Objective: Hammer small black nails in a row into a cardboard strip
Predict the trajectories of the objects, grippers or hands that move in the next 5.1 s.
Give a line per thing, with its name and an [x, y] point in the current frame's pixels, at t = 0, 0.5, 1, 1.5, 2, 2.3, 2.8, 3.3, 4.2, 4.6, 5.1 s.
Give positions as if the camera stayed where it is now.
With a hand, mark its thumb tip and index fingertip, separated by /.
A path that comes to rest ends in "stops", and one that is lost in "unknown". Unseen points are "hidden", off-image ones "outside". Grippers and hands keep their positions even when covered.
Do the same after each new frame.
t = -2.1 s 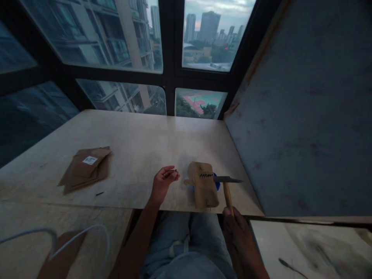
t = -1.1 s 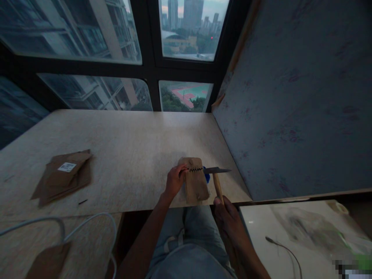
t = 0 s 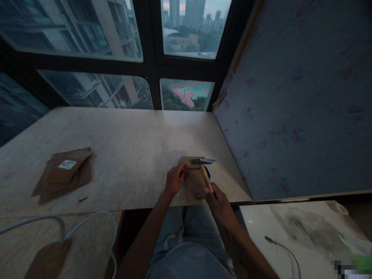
hammer with wooden handle: [207, 180] [207, 179] [203, 181] [205, 180] [208, 180] [209, 180] [210, 181] [212, 180] [217, 185] [219, 188] [215, 190]
left hand: [186, 170]/[187, 165] [186, 171]/[186, 164] [186, 170]/[185, 167] [186, 171]/[186, 166] [191, 171]/[188, 160] [191, 170]/[190, 160] [190, 170]/[189, 161] [195, 170]/[193, 160] [183, 174]/[180, 164] [105, 202]/[101, 197] [77, 208]/[77, 202]

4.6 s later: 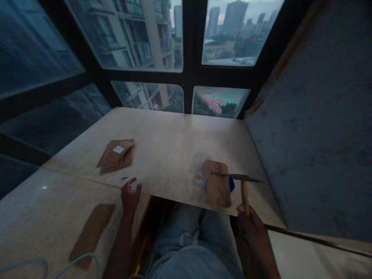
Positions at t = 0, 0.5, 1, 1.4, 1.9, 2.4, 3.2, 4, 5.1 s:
small black nail: [124, 177] [123, 179] [131, 175] [168, 167] [200, 166] [204, 168] [204, 168] [213, 169] [213, 172]
left hand: [140, 183]/[137, 179] [121, 183]/[121, 179] [130, 176]/[130, 176] [166, 168]/[165, 167] [203, 167]/[201, 166] [205, 169]/[203, 167] [205, 168]/[201, 166] [214, 171]/[212, 169] [212, 173]/[213, 171]
right hand: [239, 206]/[240, 217] [233, 208]/[233, 215] [232, 203]/[235, 214] [236, 204]/[238, 215] [238, 211]/[238, 221] [233, 201]/[236, 208] [234, 197]/[240, 202] stops

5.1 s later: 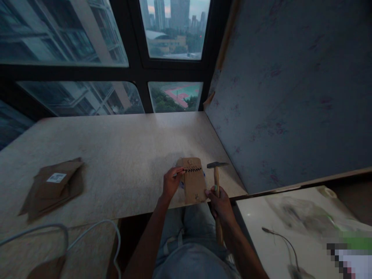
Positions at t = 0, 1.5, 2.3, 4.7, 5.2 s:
hammer with wooden handle: [217, 184] [221, 177] [198, 181] hidden [243, 197]
cardboard strip with row of nails: [194, 180] [192, 181] [192, 181] [226, 163] [224, 164]
left hand: [183, 171]/[184, 169] [183, 172]/[185, 169] [183, 172]/[184, 166] [229, 179]/[224, 182] [227, 172]/[224, 178]
right hand: [207, 190]/[212, 192] [218, 185]/[213, 190] [200, 189]/[200, 196] unknown

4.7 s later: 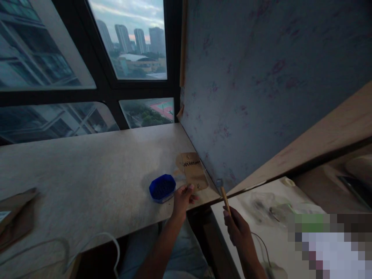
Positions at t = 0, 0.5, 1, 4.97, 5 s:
hammer with wooden handle: hidden [212, 201] [208, 191] [201, 196] [201, 195]
left hand: [194, 186]/[193, 189] [197, 178]/[196, 185] unknown

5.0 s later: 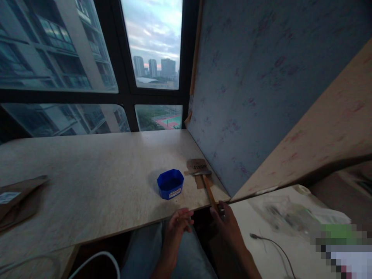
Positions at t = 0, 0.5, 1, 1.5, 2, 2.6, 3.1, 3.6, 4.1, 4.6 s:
hammer with wooden handle: [210, 192] [216, 188] [223, 187] [232, 191] [154, 210] [22, 243] [16, 240] [7, 243] outside outside
cardboard strip with row of nails: [200, 171] [200, 171] [200, 169] [203, 164] [96, 219] outside outside outside outside outside
right hand: [214, 208]/[216, 203] [219, 209]/[216, 204] [223, 214]/[220, 207] [229, 216]/[226, 210] unknown

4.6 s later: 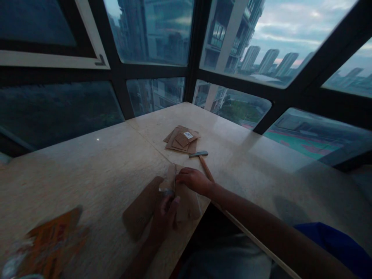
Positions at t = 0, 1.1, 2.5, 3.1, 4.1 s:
cardboard strip with row of nails: [182, 198] [171, 180] [176, 183] [177, 181] [178, 185]
left hand: [180, 196]/[179, 201] [171, 182]/[167, 195] [174, 183]/[173, 193] stops
right hand: [178, 179]/[175, 182] [192, 168]/[187, 166] [190, 164]/[187, 163] [183, 169]/[181, 165] [183, 173]/[180, 174]

